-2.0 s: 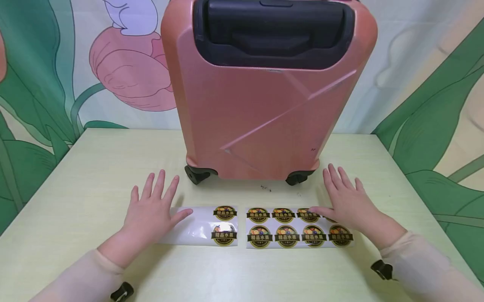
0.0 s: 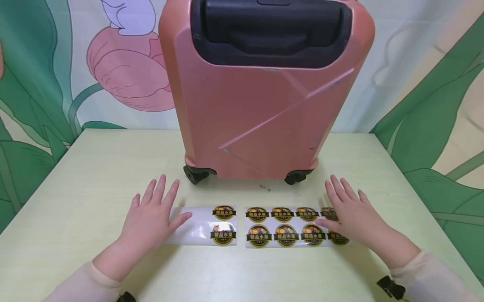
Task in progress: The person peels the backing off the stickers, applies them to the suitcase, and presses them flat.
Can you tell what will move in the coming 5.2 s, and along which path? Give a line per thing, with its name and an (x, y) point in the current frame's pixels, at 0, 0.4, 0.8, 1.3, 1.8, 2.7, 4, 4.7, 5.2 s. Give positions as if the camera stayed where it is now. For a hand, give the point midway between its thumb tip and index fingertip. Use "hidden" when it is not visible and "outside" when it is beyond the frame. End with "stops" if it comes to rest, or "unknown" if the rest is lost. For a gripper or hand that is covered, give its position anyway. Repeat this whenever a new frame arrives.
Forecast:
left hand: (188, 194) (188, 196) (187, 196) (188, 198) (194, 200) (202, 209) (208, 221) (214, 229) (219, 232)

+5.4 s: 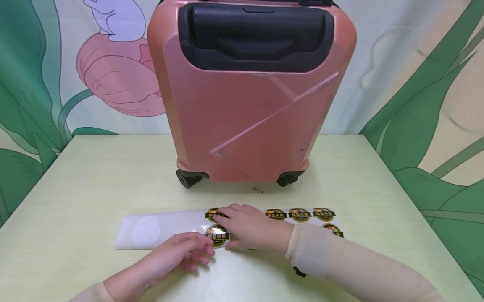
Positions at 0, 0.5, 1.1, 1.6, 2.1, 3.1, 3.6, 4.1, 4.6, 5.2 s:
white sticker backing sheet, mostly empty: (174, 228) (175, 224) (178, 212) (180, 207) (180, 207) (174, 216) stops
round black and gold fruit sticker: (217, 237) (216, 227) (211, 220) (208, 221) (211, 217) (214, 213) (217, 215) stops
left hand: (213, 236) (217, 238) (215, 230) (207, 224) (209, 223) (213, 217) (216, 219) stops
right hand: (221, 225) (220, 217) (220, 214) (220, 210) (221, 203) (218, 213) (220, 216) (219, 215) (220, 216) (219, 219)

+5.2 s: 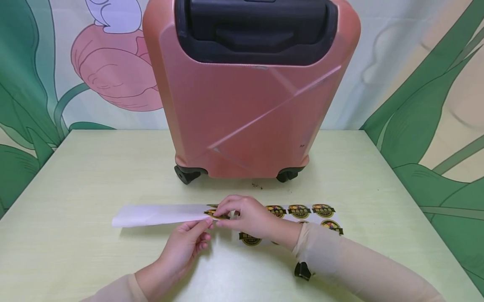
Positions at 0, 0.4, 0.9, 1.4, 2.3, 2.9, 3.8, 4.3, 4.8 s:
round black and gold fruit sticker: (216, 215) (216, 215) (214, 213) (215, 213) (215, 214) (216, 212) (216, 209) (217, 205) (219, 204)
left hand: (216, 215) (216, 216) (216, 215) (215, 216) (214, 219) (214, 221) (213, 225) stops
right hand: (217, 216) (217, 216) (217, 214) (218, 212) (218, 209) (218, 207) (219, 201) (220, 196) (223, 193)

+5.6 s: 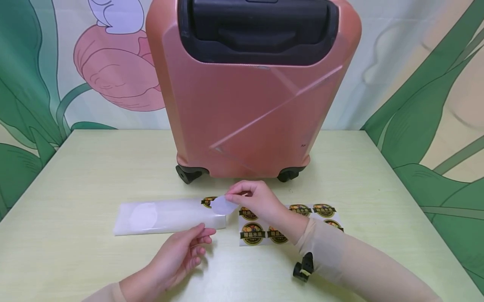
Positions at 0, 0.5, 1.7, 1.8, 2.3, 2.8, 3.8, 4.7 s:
round black and gold fruit sticker: (223, 205) (228, 202) (225, 184) (225, 184) (226, 182) (223, 171) (226, 152) (216, 128)
left hand: (214, 221) (217, 207) (216, 189) (216, 189) (216, 187) (213, 175) (164, 111) (174, 81)
right hand: (228, 194) (232, 194) (240, 180) (240, 179) (240, 182) (239, 173) (241, 156) (234, 134)

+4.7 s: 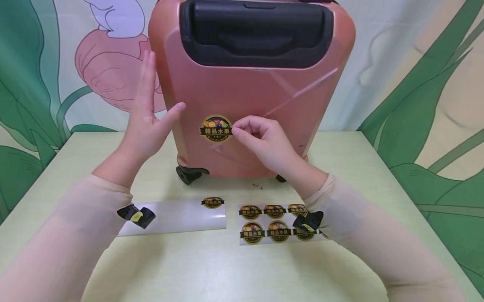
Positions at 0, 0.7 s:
round black and gold fruit sticker: (216, 129) (199, 94)
left hand: (175, 84) (184, 86)
right hand: (234, 135) (218, 105)

